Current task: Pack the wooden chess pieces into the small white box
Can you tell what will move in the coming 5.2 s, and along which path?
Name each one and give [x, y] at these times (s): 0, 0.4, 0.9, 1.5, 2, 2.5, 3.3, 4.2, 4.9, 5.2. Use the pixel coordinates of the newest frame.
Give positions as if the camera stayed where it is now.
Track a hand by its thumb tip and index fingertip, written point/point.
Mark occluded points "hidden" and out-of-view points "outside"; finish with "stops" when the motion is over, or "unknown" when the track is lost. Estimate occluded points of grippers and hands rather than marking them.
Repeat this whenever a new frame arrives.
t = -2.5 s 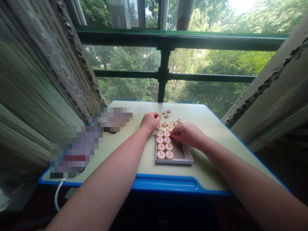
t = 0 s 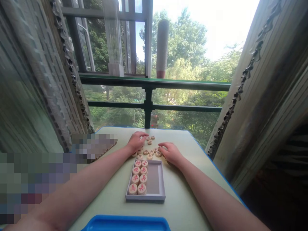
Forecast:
left hand: [147, 137]/[150, 137] [147, 141]/[151, 139] [149, 143]/[151, 140] [149, 143]/[151, 140] [150, 147]/[151, 144] [151, 146]/[152, 144] [152, 145]/[152, 144] [150, 146]/[151, 146] [148, 144]/[149, 145] [148, 140]/[148, 143]
right hand: [160, 148]/[158, 146] [162, 146]/[160, 141] [162, 148]/[162, 147] [164, 148]/[163, 150] [167, 145]/[166, 147] [166, 145]/[165, 146] [180, 145]/[187, 142] stops

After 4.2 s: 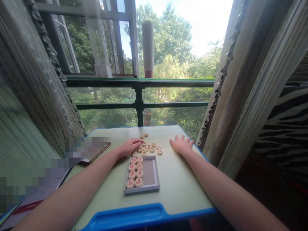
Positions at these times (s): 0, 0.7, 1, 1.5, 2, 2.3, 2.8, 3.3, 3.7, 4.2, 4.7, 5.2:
left hand: [143, 143]/[144, 143] [141, 141]/[142, 143] [141, 138]/[141, 141] [138, 136]/[139, 140] [138, 137]/[140, 140] [139, 139]/[140, 142] [135, 143]/[138, 142] [133, 144]/[138, 142] [132, 146]/[138, 141] [131, 148]/[138, 143] [131, 147]/[138, 144] [129, 148]/[131, 135]
right hand: [170, 140]/[177, 136] [170, 140]/[176, 137] [169, 140]/[175, 136] [170, 141]/[176, 137] [169, 140]/[176, 137] [172, 140]/[174, 139] [172, 143]/[172, 141] [157, 147]/[155, 146] [160, 151]/[156, 144] [161, 149]/[157, 145] [162, 147]/[157, 146] [165, 147]/[159, 146]

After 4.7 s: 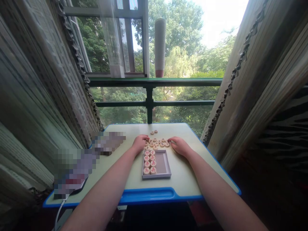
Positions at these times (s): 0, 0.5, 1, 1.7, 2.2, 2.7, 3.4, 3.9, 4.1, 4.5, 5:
left hand: [144, 141]/[150, 139] [142, 141]/[143, 130] [142, 139]/[144, 132] [142, 139]/[146, 137] [141, 139]/[147, 137] [146, 141]/[149, 137] [150, 143]/[150, 139] [150, 139]/[153, 140] [148, 137]/[150, 135] [146, 136]/[146, 132] [143, 140]/[146, 139]
right hand: [172, 143]/[167, 141] [174, 143]/[169, 141] [179, 137]/[186, 142] [168, 142]/[167, 141] [161, 142]/[158, 142] [164, 145]/[160, 141] [168, 140]/[165, 139] [164, 140]/[161, 136] [169, 139]/[164, 134] [170, 138]/[166, 136] [169, 139]/[163, 139]

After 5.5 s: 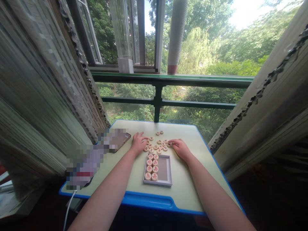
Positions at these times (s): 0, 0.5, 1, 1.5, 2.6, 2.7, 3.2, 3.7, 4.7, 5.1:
round wooden chess piece with black character: hidden hidden hidden hidden [163, 143] [163, 143] [165, 161] stops
left hand: [145, 141]/[148, 139] [149, 142]/[148, 140] [147, 143]/[149, 140] [152, 142]/[150, 141] [161, 144]/[162, 140] [161, 145]/[163, 141] [156, 144]/[158, 143] [159, 150]/[161, 150] [151, 143]/[151, 146] [154, 141]/[154, 144]
right hand: [173, 143]/[168, 142] [169, 143]/[167, 141] [166, 146]/[163, 146] [166, 144]/[164, 144] [163, 146]/[163, 142] [163, 146]/[163, 143] [166, 162]/[166, 158] stops

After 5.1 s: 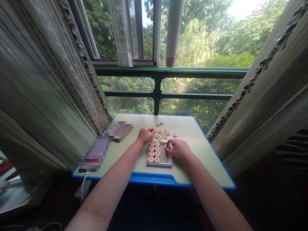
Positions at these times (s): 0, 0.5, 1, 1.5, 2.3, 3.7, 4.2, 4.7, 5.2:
round wooden chess piece with black character: [167, 147] [167, 148] [166, 145] [168, 146] [166, 147] [167, 147] [165, 154] stops
round wooden chess piece with black character: [175, 135] [175, 135] [175, 135] [175, 135] [175, 135] [175, 135] [175, 135] [168, 146] [169, 146]
left hand: [155, 130]/[155, 133] [152, 133]/[152, 138] [152, 134]/[151, 139] [153, 134]/[153, 139] [152, 134]/[149, 140] [150, 131]/[149, 135] [150, 131]/[149, 136] unknown
right hand: [167, 148]/[168, 147] [166, 148]/[168, 147] [166, 147]/[166, 146] [167, 148]/[166, 146] [169, 146]/[167, 145] [172, 143]/[170, 139] [165, 156]/[163, 152] [166, 146]/[166, 147] [166, 148]/[165, 147]

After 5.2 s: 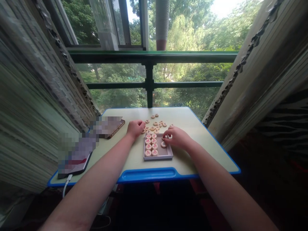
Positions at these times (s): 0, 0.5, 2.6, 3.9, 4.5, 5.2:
left hand: [144, 122]/[144, 127] [144, 122]/[144, 127] [145, 123]/[145, 127] [153, 127]/[155, 128] [153, 124]/[155, 129] [152, 123]/[154, 128]
right hand: [164, 138]/[163, 138] [163, 146]/[163, 143] [165, 141]/[162, 136] [165, 126]/[164, 131] stops

